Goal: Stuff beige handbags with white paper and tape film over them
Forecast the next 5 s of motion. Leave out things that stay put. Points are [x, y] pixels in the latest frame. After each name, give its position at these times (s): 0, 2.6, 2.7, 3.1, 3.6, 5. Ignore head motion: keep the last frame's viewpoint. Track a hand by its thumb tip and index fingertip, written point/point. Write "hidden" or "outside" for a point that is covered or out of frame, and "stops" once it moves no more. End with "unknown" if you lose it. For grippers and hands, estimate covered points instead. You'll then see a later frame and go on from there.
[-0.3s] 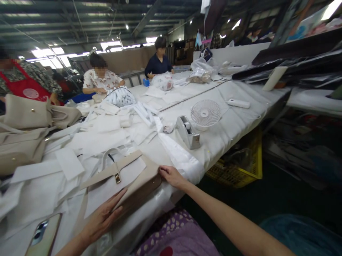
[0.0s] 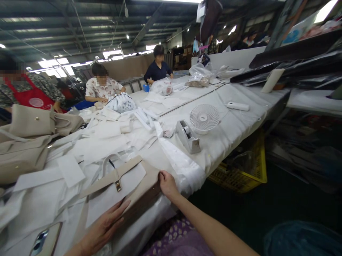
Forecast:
beige handbag with white sheet under its flap: [120, 196] [100, 199] [108, 198] [91, 207] [88, 208] [95, 201]
right hand: [160, 173]/[155, 173] [86, 216]/[83, 214] [84, 215]/[82, 214] [87, 228]/[74, 218] [80, 220]/[78, 219] [96, 215]/[75, 222]

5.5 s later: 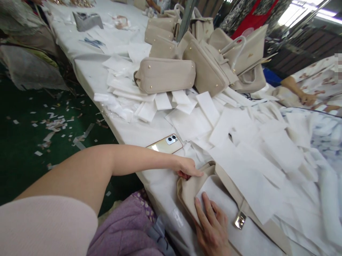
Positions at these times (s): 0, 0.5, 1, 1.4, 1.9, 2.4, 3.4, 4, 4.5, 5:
beige handbag with white sheet under its flap: [231, 219] [221, 191] [212, 182] [205, 177] [211, 181] [211, 181] [208, 180] [217, 184] [214, 184] [211, 181]
left hand: [204, 176]/[191, 178] [206, 202]/[203, 201] [209, 212]/[206, 214] [191, 190]/[192, 188] [184, 186]/[183, 189] [196, 177]/[186, 182] [185, 168]/[182, 180] [200, 194]/[191, 187] [193, 182]/[187, 179] [186, 179]/[182, 181]

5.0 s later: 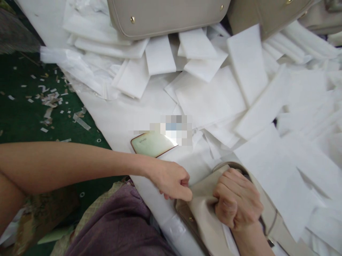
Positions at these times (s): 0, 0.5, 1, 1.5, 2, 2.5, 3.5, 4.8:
beige handbag with white sheet under its flap: [235, 220] [236, 220] [236, 218] [236, 217] [239, 224] outside [230, 241] [229, 246]
left hand: [188, 199]/[181, 198] [207, 212]/[186, 199] [209, 227]/[194, 197] [196, 195]/[187, 194] [180, 199]/[178, 202] outside [183, 206]/[178, 205] [183, 205]/[185, 202]
right hand: [226, 198]/[222, 206] [225, 206]/[223, 211] [223, 209]/[219, 211] [215, 186]/[211, 194] [231, 190]/[212, 188] [282, 200]/[222, 173] [188, 221]/[212, 220] [188, 213]/[210, 228]

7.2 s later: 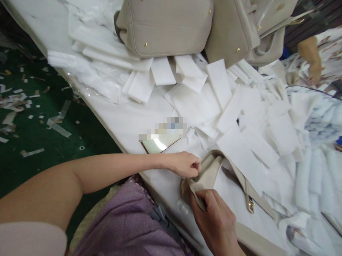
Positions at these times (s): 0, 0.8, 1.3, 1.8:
beige handbag with white sheet under its flap: [235, 208] [235, 213] [252, 233] [227, 211]
left hand: [195, 175]/[196, 174] [205, 179]/[195, 175] outside outside
right hand: [193, 193]/[195, 198] [188, 194]/[187, 198] unknown

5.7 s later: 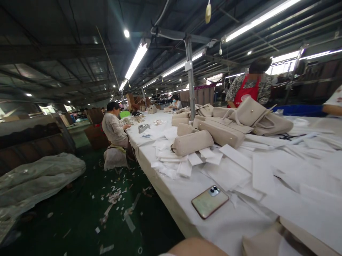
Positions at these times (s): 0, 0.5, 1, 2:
beige handbag with white sheet under its flap: [291, 243] outside outside outside

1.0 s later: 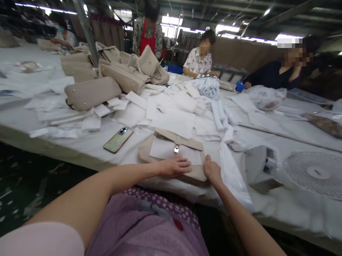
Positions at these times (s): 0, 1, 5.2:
beige handbag with white sheet under its flap: [174, 156] [170, 146] [160, 134]
left hand: [184, 176]/[191, 171] [156, 154]/[157, 149] [149, 140]/[149, 138]

